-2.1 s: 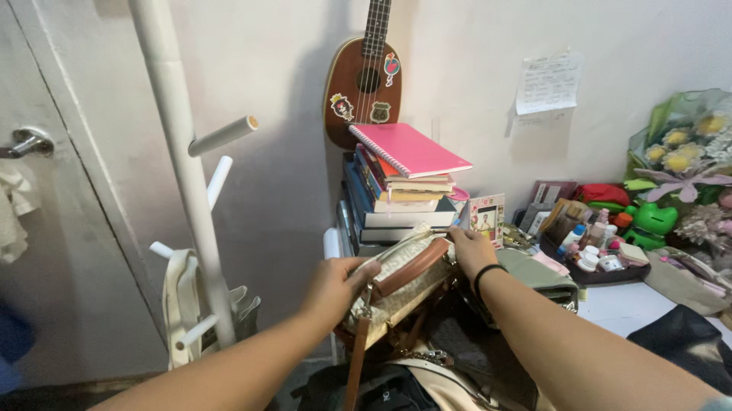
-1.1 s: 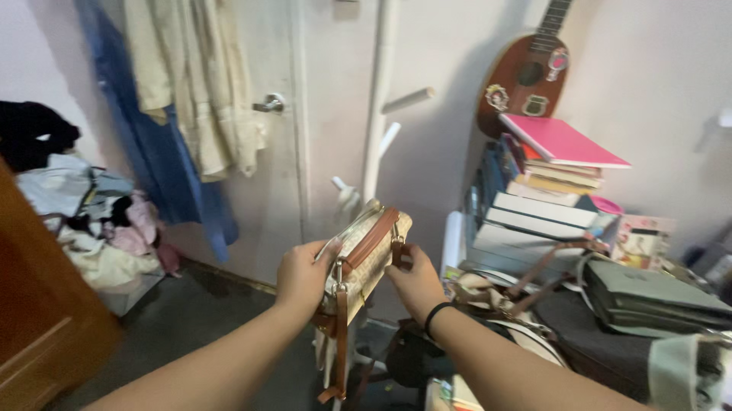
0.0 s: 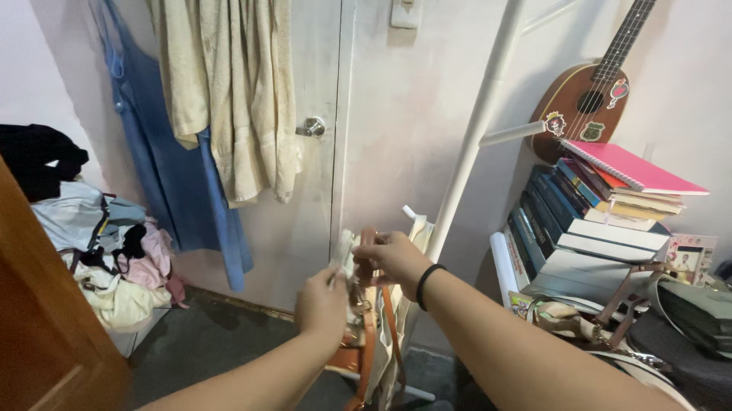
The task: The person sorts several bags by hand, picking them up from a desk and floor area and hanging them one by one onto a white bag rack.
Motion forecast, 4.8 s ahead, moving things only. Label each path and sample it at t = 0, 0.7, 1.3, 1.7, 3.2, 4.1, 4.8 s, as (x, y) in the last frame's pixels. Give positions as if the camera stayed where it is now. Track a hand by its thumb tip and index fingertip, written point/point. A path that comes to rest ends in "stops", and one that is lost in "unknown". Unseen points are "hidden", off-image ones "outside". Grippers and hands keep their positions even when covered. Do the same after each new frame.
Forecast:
cream patterned handbag with brown handle: (355, 303) (366, 262) (386, 244) (389, 242) (378, 248) stops
left hand: (342, 275)/(339, 269) (380, 228)/(376, 220) (399, 216)/(400, 209) (403, 221)/(410, 218) (604, 300)/(613, 291) (679, 288)/(665, 302) (671, 302)/(665, 314)
right hand: (355, 248)/(356, 256) (371, 205)/(367, 203) (401, 206)/(409, 195) (410, 210)/(415, 206) (601, 324)/(616, 302) outside outside

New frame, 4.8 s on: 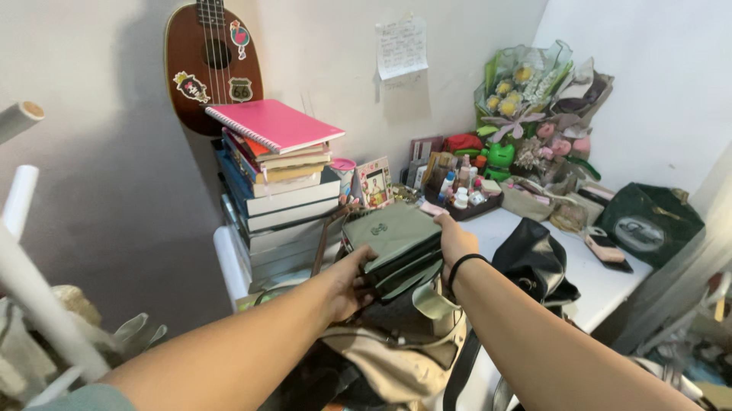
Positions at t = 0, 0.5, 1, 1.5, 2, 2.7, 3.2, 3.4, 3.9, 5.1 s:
green quilted handbag: (397, 243) (330, 311) outside outside hidden outside outside outside outside hidden
left hand: (374, 253)/(377, 264) (333, 332)/(336, 335) outside outside outside (10, 403)/(14, 395) (25, 396)/(23, 392) (15, 400)/(5, 398) outside/(7, 402) (78, 376)/(78, 377)
right hand: (441, 219)/(435, 234) (424, 259)/(418, 271) (266, 346)/(271, 338) outside outside (115, 379)/(118, 360) (128, 360)/(123, 358) (125, 360)/(124, 353) (128, 361)/(127, 352) (194, 387)/(201, 364)

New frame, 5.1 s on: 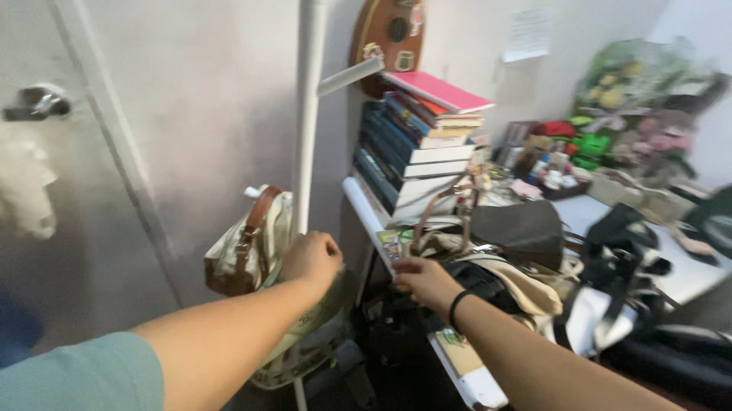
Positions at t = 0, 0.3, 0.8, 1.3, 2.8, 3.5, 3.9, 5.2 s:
dark brown monogram bag: (517, 234) (517, 234) (517, 234) (504, 240) (489, 244) (439, 224) (440, 223) (498, 234)
off-white structured handbag with grey handle: hidden hidden hidden hidden (552, 264) (544, 245) (559, 249) (540, 283)
left hand: (337, 253)/(335, 254) (398, 253)/(394, 254) (447, 231)/(431, 224) (445, 215)/(438, 218) (470, 214)/(451, 222) (425, 178)/(418, 191) (427, 176)/(417, 186) (537, 225)/(534, 214)
right hand: (399, 278)/(393, 267) (453, 287)/(444, 276) (524, 239)/(512, 234) (542, 218)/(533, 215) (559, 222)/(555, 221) (486, 245)/(488, 239) (499, 253)/(502, 251) (576, 286)/(572, 292)

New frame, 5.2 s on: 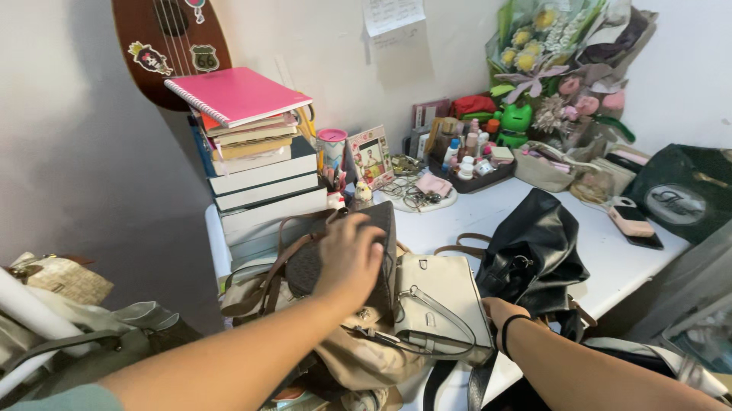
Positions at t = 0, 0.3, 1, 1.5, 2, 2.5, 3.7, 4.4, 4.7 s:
black leather tote bag: (532, 253) (532, 253) (528, 259) (494, 326) outside hidden hidden hidden hidden
off-white structured handbag with grey handle: (437, 303) (452, 303) (435, 293) (424, 304) (426, 331) (426, 331) (426, 331) hidden hidden
left hand: (379, 249)/(378, 233) (424, 322)/(440, 319) (428, 345)/(455, 315) (424, 353)/(449, 326) outside/(561, 409) outside outside outside outside
right hand: (482, 300)/(479, 306) (478, 300)/(469, 306) (498, 311)/(494, 312) (543, 327)/(536, 342) outside outside outside outside outside

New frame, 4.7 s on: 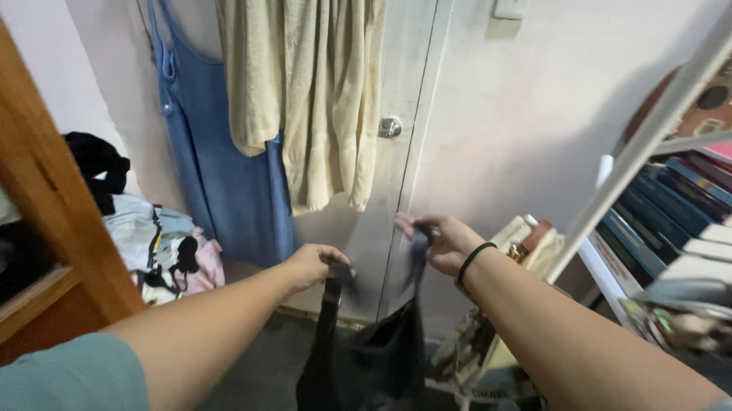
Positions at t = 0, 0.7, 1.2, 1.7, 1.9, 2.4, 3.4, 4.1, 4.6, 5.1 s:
black leather tote bag: (364, 365) (388, 286) (433, 237) (456, 213) (463, 220) (514, 219) (495, 192) (477, 232) (474, 227) (471, 222)
left hand: (349, 268)/(352, 263) (444, 184)/(446, 191) (492, 160)/(494, 170) (562, 162)/(558, 173) (591, 185)/(584, 192) (652, 184)/(653, 192) (684, 167)/(671, 173) (609, 187)/(607, 198) (602, 194)/(603, 207) (615, 202)/(612, 220)
right hand: (415, 216)/(401, 217) (465, 183)/(455, 188) (503, 173)/(497, 174) (582, 175)/(577, 172) (594, 182)/(587, 181) (593, 196)/(598, 203) (635, 206)/(653, 216) (641, 224)/(632, 220) (634, 203)/(624, 208) (651, 225)/(630, 232)

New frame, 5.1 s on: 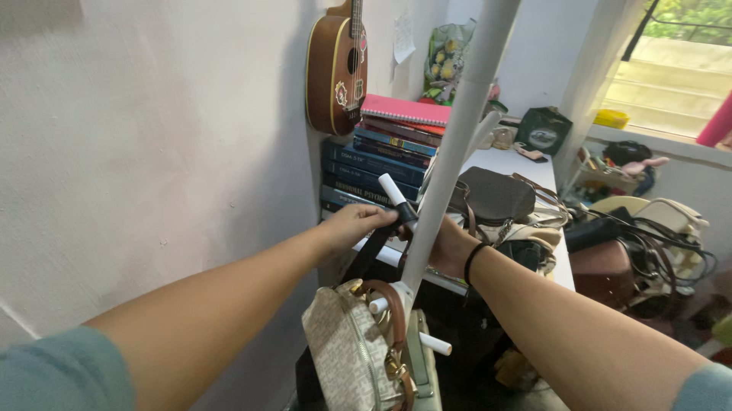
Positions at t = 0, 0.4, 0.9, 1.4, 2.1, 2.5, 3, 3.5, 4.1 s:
black leather tote bag: (307, 382) (294, 374) outside hidden hidden hidden hidden hidden hidden
small black bag with brown straps: (595, 231) (595, 231) (595, 231) (595, 231) (595, 231) (595, 231) (595, 231) (595, 231) (582, 218)
left hand: (395, 216)/(397, 230) (392, 223)/(400, 226) (422, 223)/(400, 191) (622, 317)/(617, 270) (707, 295)/(702, 271) (651, 249)/(648, 231) (602, 224)/(599, 206) (607, 219)/(607, 206) (605, 242)/(602, 227)
right hand: (417, 209)/(409, 226) (427, 235)/(413, 246) (465, 286)/(460, 285) (631, 328)/(606, 311) (705, 283)/(680, 277) (653, 236)/(636, 238) (603, 210)/(589, 213) (609, 209)/(596, 213) (627, 217)/(618, 220)

